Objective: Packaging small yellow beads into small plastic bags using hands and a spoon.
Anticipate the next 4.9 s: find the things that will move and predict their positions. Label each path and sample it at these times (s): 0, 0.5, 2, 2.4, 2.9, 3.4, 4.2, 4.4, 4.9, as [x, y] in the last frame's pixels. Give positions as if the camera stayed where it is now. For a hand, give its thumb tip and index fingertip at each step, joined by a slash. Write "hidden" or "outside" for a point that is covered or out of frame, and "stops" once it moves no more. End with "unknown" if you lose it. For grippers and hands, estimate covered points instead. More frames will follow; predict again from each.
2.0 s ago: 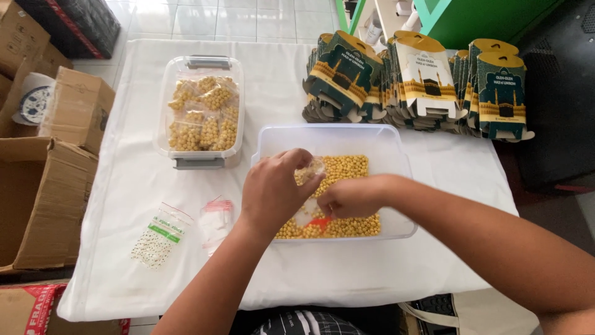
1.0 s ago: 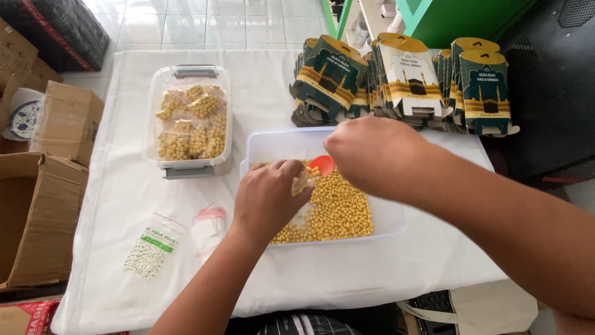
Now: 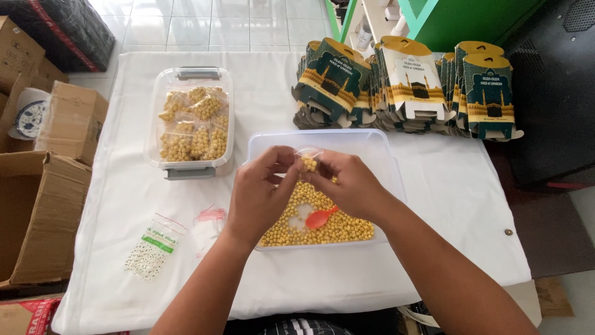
small clear zip bag: [309, 164] [308, 171] [303, 177] [207, 139] hidden hidden hidden hidden hidden
small clear zip bag: hidden hidden hidden hidden hidden hidden [195, 254] [197, 247] [216, 191]
left hand: [300, 166]/[294, 163] [296, 163]/[297, 164] [292, 166]/[293, 170] [191, 121]/[191, 124] [193, 209]/[190, 203] [204, 267]/[205, 258] [204, 277]/[199, 277] [188, 271]/[194, 262] [213, 192]/[207, 187]
right hand: [303, 175]/[312, 181] [318, 163]/[320, 164] [314, 166]/[316, 173] [307, 169]/[317, 170] [310, 175]/[323, 179] [312, 179]/[328, 186] [310, 183]/[327, 190] [311, 184]/[326, 190] [303, 183]/[315, 168]

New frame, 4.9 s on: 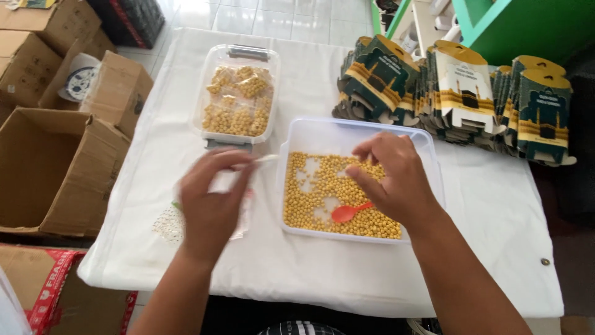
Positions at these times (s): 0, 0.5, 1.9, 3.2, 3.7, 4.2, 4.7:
small clear zip bag: [259, 162] [352, 161] [352, 163] [353, 146] [358, 157] [356, 157] [352, 159]
left hand: [256, 163]/[251, 156] [356, 148]/[359, 146] [358, 152]/[357, 150] [358, 165]/[356, 140] [364, 171]/[370, 141] [362, 165]/[366, 141] [356, 162]/[364, 145]
right hand: [345, 169]/[356, 157] [354, 153]/[361, 164] [354, 151]/[355, 161] [367, 155]/[368, 168] [363, 154]/[369, 165] [360, 153]/[373, 155] [351, 159]/[359, 157]

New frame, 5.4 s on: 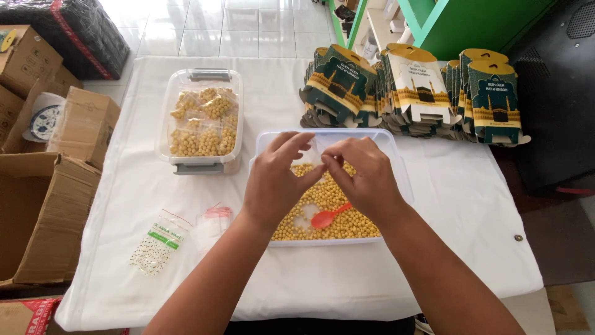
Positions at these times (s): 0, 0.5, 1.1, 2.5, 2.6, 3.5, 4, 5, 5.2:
red plastic spoon: [329, 217] [329, 217] [329, 217] [322, 217] [321, 215] [326, 223] [333, 235] [354, 158] [346, 196]
small clear zip bag: [313, 156] [316, 156] [315, 157] [305, 165] stops
left hand: [323, 167]/[313, 134] [319, 166]/[319, 141] [322, 165]/[319, 138] [317, 171]/[314, 149] [318, 174]/[314, 152] [320, 177]/[318, 154] [319, 179]/[317, 155] [317, 175]/[313, 155] [316, 171]/[312, 151]
right hand: [321, 156]/[321, 155] [314, 164]/[320, 157] [322, 158]/[319, 156] [339, 208]/[339, 210] [342, 205]/[343, 211] [347, 209]/[345, 215] [351, 223]/[350, 226] [379, 155]/[384, 161] [360, 183]/[360, 189]

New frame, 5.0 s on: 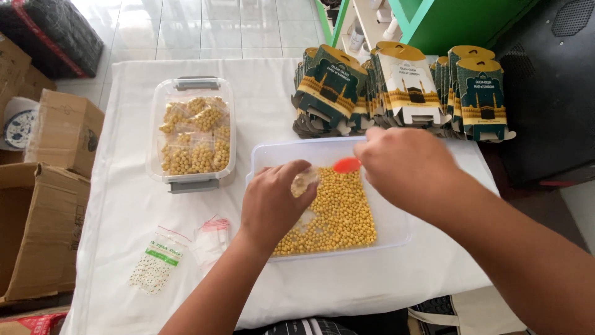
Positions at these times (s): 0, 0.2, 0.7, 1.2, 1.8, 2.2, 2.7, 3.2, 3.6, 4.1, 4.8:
red plastic spoon: [350, 165] [342, 198] [338, 219] [352, 167] [341, 175] [331, 223] [347, 188] [333, 166] [331, 181] [313, 234] [337, 209]
right hand: [375, 163]/[380, 169] [355, 185]/[356, 191] [352, 206]/[348, 215] [367, 153]/[366, 159] [364, 166]/[363, 171] [347, 213]/[341, 219] [363, 176]/[359, 185] [351, 152]/[356, 159] [354, 170]/[353, 175] [326, 225]/[327, 226] [353, 200]/[348, 203]

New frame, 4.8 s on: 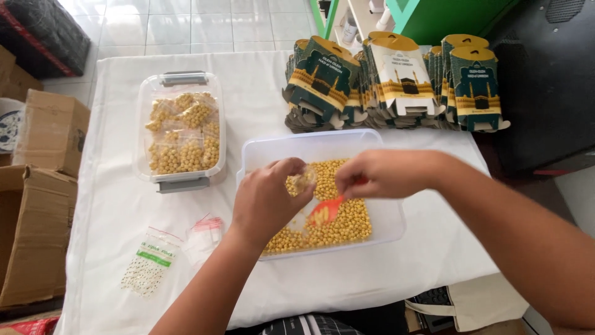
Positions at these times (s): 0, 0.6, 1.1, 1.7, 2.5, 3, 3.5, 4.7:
red plastic spoon: [330, 207] [318, 164] [305, 212] [308, 218] stops
small clear zip bag: [300, 181] [300, 181] [299, 175] [308, 167] [305, 169] [308, 176] [306, 179] [266, 159]
left hand: [313, 189]/[303, 168] [308, 187]/[300, 168] [311, 181]/[294, 166] [295, 161]/[297, 156] [296, 160]/[295, 158] [301, 165]/[301, 166] [305, 169]/[304, 170] [259, 139]/[260, 138]
right hand: [345, 196]/[341, 200] [340, 155]/[352, 168] [313, 209]/[330, 202] [300, 180]/[304, 151] [314, 157]/[314, 160] [313, 162]/[316, 165] [308, 168]/[312, 167] [307, 167]/[314, 165]

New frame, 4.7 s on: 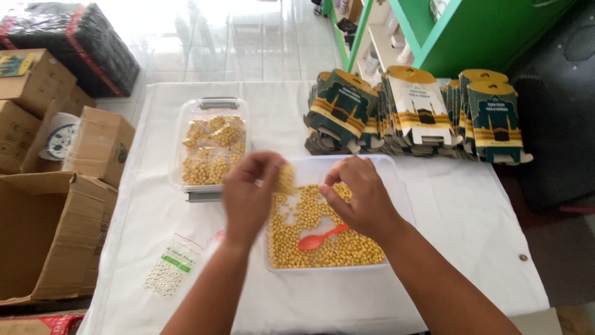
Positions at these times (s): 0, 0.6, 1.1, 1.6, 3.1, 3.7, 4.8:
small clear zip bag: hidden hidden [212, 264] [205, 260] [319, 192] stops
left hand: [278, 159]/[280, 159] [214, 225]/[214, 221] [215, 290]/[215, 290] [185, 263]/[188, 256] [324, 187]/[322, 185] [321, 187]/[322, 188] [322, 192]/[317, 197]
right hand: [320, 187]/[328, 186] [321, 189]/[331, 190] [324, 194]/[333, 197] [322, 191]/[331, 194] [318, 190]/[330, 199] [316, 196]/[325, 194] [320, 189]/[324, 195]

